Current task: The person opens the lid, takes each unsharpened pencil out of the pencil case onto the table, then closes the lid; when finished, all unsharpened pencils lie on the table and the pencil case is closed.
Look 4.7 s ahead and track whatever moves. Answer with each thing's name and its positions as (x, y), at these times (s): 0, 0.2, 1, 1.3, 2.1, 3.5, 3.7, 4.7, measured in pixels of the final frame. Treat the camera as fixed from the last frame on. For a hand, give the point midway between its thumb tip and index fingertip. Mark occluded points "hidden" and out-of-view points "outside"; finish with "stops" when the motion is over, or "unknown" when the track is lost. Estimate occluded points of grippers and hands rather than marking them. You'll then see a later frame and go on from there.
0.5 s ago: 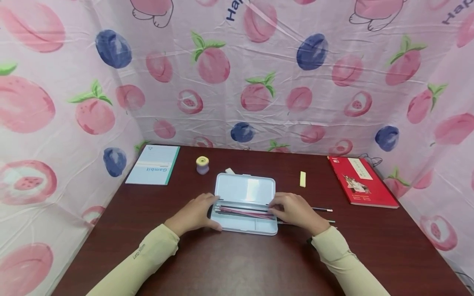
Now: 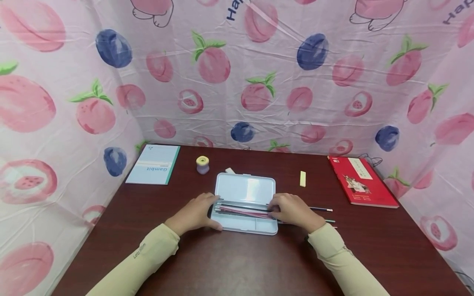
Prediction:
red pencil: (246, 212) (246, 212) (246, 211) (246, 211) (248, 210) (287, 204) (294, 205) (304, 200)
right hand: (274, 214) (274, 214) (273, 214) (274, 213) (275, 212) (313, 210) (321, 211) (335, 208)

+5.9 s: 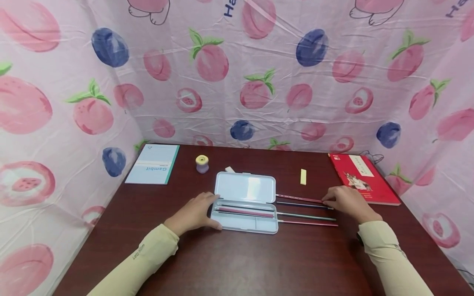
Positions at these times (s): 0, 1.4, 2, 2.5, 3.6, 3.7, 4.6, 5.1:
right hand: (327, 204) (278, 210) (272, 212) (272, 214) (274, 214) (274, 214) (274, 212) (286, 213)

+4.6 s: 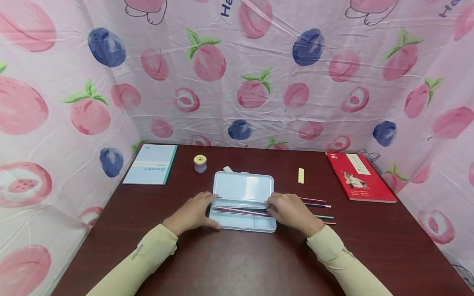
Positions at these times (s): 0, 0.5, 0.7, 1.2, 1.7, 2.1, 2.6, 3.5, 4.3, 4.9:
gray-green pencil: (244, 207) (251, 207) (261, 207) (280, 210) (289, 216) (299, 221) (306, 226) (307, 231) stops
right hand: (272, 211) (284, 211) (291, 213) (309, 217) (320, 222) (329, 227) (337, 232) (337, 237) (335, 235) (304, 213)

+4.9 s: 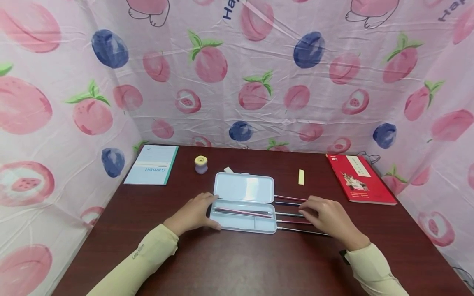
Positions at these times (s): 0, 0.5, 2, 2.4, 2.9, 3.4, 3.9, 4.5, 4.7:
black pencil: (244, 214) (244, 214) (244, 214) (243, 214) (243, 213) (243, 210) (246, 209) (256, 211) (261, 214)
right hand: (305, 214) (279, 208) (272, 215) (271, 215) (271, 214) (270, 212) (276, 212) (287, 217) (291, 219)

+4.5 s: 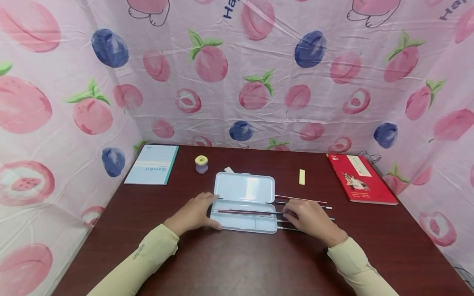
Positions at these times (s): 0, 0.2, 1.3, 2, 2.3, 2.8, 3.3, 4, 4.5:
black pencil: (257, 211) (261, 214) (285, 225) (296, 231) (300, 235) stops
right hand: (288, 217) (292, 219) (317, 231) (328, 237) (332, 240) (333, 244) (334, 244) (308, 222) (282, 211)

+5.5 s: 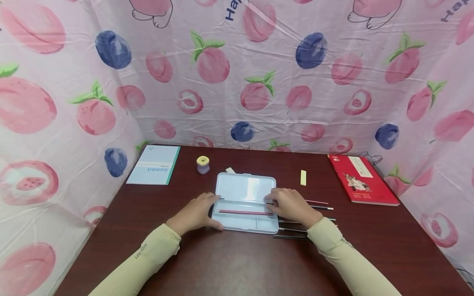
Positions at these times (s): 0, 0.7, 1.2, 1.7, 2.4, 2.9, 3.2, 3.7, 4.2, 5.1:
red pencil: (246, 212) (246, 212) (245, 212) (246, 212) (255, 203) (275, 201) (284, 202) (299, 202) (303, 196) (302, 194)
right hand: (270, 206) (267, 214) (268, 216) (268, 214) (284, 206) (303, 206) (313, 207) (327, 207) (330, 202) (318, 197)

